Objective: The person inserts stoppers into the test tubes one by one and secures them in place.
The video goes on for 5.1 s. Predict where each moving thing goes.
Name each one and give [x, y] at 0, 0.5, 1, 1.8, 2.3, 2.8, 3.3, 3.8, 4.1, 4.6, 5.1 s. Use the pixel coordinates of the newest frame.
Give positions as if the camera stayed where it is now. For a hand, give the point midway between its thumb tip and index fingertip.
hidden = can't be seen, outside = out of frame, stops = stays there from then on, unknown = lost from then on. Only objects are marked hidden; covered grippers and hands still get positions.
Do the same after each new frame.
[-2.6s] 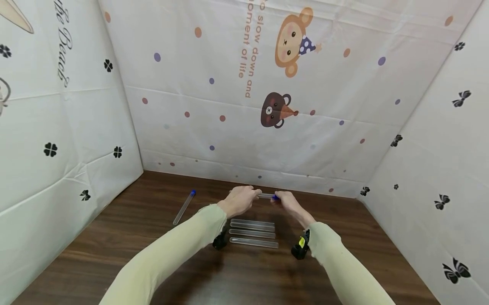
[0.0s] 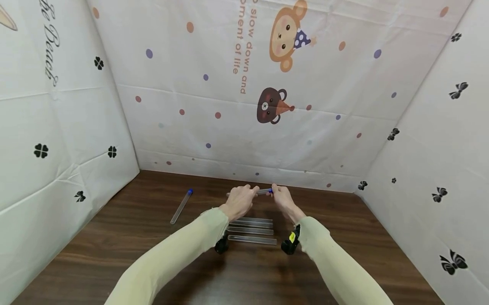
clear test tube: [251, 193] [251, 192] [248, 196] [241, 194] [227, 186] [211, 194] [198, 200] [191, 204] [189, 206] stops
blue stopper: [270, 191] [271, 191] [267, 197] [259, 189] [240, 176] [222, 178] [208, 181] [201, 185] [199, 188] stops
left hand: [255, 197] [256, 197] [253, 200] [242, 197] [229, 191] [214, 193] [200, 199] [193, 201] [192, 204] stops
right hand: [273, 192] [274, 192] [270, 198] [272, 193] [281, 192] [288, 197] [295, 204] [301, 204] [307, 206] [309, 210] [309, 212]

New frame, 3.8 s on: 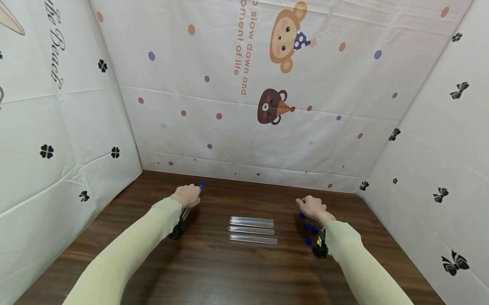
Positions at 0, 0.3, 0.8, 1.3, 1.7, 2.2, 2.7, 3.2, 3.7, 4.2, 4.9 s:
blue stopper: [202, 185] [200, 188] [199, 190] [198, 191] stops
left hand: [195, 201] [194, 204] [192, 206] [192, 207] [191, 207] [191, 207] [210, 195] [237, 201] [248, 212] [254, 219] [254, 224]
right hand: [301, 204] [308, 206] [310, 210] [310, 213] [309, 215] [308, 215] [308, 212] [309, 210] [308, 210] [307, 210] [304, 214]

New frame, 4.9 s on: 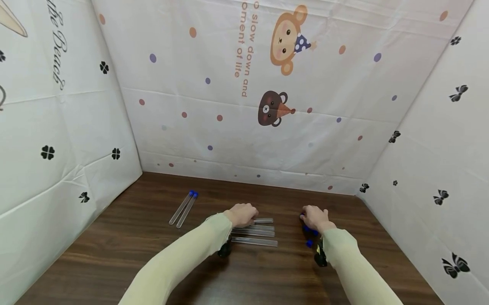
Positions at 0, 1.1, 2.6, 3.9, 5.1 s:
clear test tube: [253, 220] [247, 204] [253, 200] stops
blue stopper: [303, 214] [307, 206] [277, 202] stops
left hand: [254, 226] [250, 207] [258, 203] stops
right hand: [304, 216] [306, 208] [280, 206] stops

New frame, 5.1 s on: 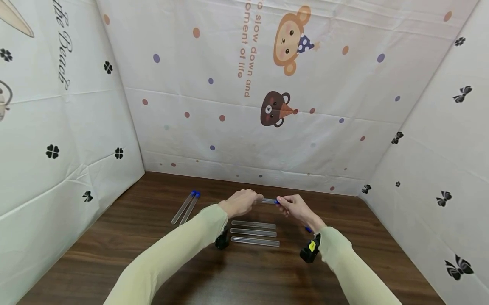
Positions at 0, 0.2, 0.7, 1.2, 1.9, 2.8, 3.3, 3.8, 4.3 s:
blue stopper: [277, 202] [277, 201] [276, 200] [276, 202] [274, 201] [274, 201] [274, 199] [275, 198] [268, 194]

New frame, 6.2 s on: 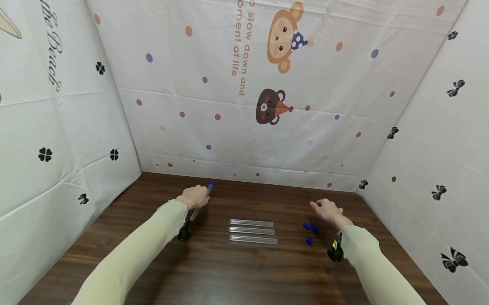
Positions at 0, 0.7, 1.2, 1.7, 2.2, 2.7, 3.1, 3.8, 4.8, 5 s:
clear test tube: [201, 203] [194, 210] [192, 211] [191, 211] [190, 212] hidden hidden [188, 211] stops
blue stopper: [212, 186] [206, 191] [202, 192] [201, 193] stops
clear test tube: [251, 223] [251, 223] [251, 223] [251, 223] [251, 223] [251, 223] [251, 223] [251, 223] [251, 213] [249, 207]
blue stopper: [306, 225] [306, 225] [306, 225] [306, 225] [306, 225] [306, 225] [306, 225] hidden [303, 217] [299, 213]
left hand: [206, 203] [200, 207] [196, 209] [195, 211] [195, 210] [196, 206] [229, 199] [252, 226] [252, 216] [253, 209]
right hand: [316, 207] [315, 208] [315, 210] [314, 213] [314, 213] [313, 216] [310, 221] [310, 228] [306, 223] [302, 218]

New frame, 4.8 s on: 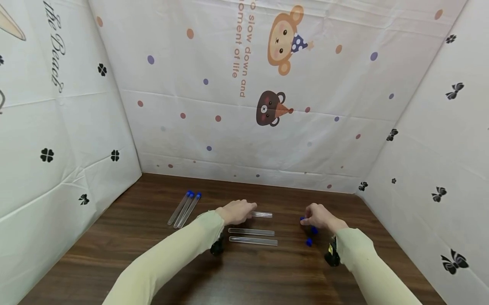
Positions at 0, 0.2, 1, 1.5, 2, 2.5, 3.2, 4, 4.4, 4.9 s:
clear test tube: [251, 214] [250, 208] [249, 203] [250, 202] stops
blue stopper: [303, 219] [299, 215] [285, 206] [279, 205] [276, 204] [275, 204] [275, 201] stops
left hand: [252, 217] [253, 210] [251, 206] [252, 204] stops
right hand: [306, 225] [302, 220] [287, 211] [282, 210] [279, 210] [278, 211] [278, 202] stops

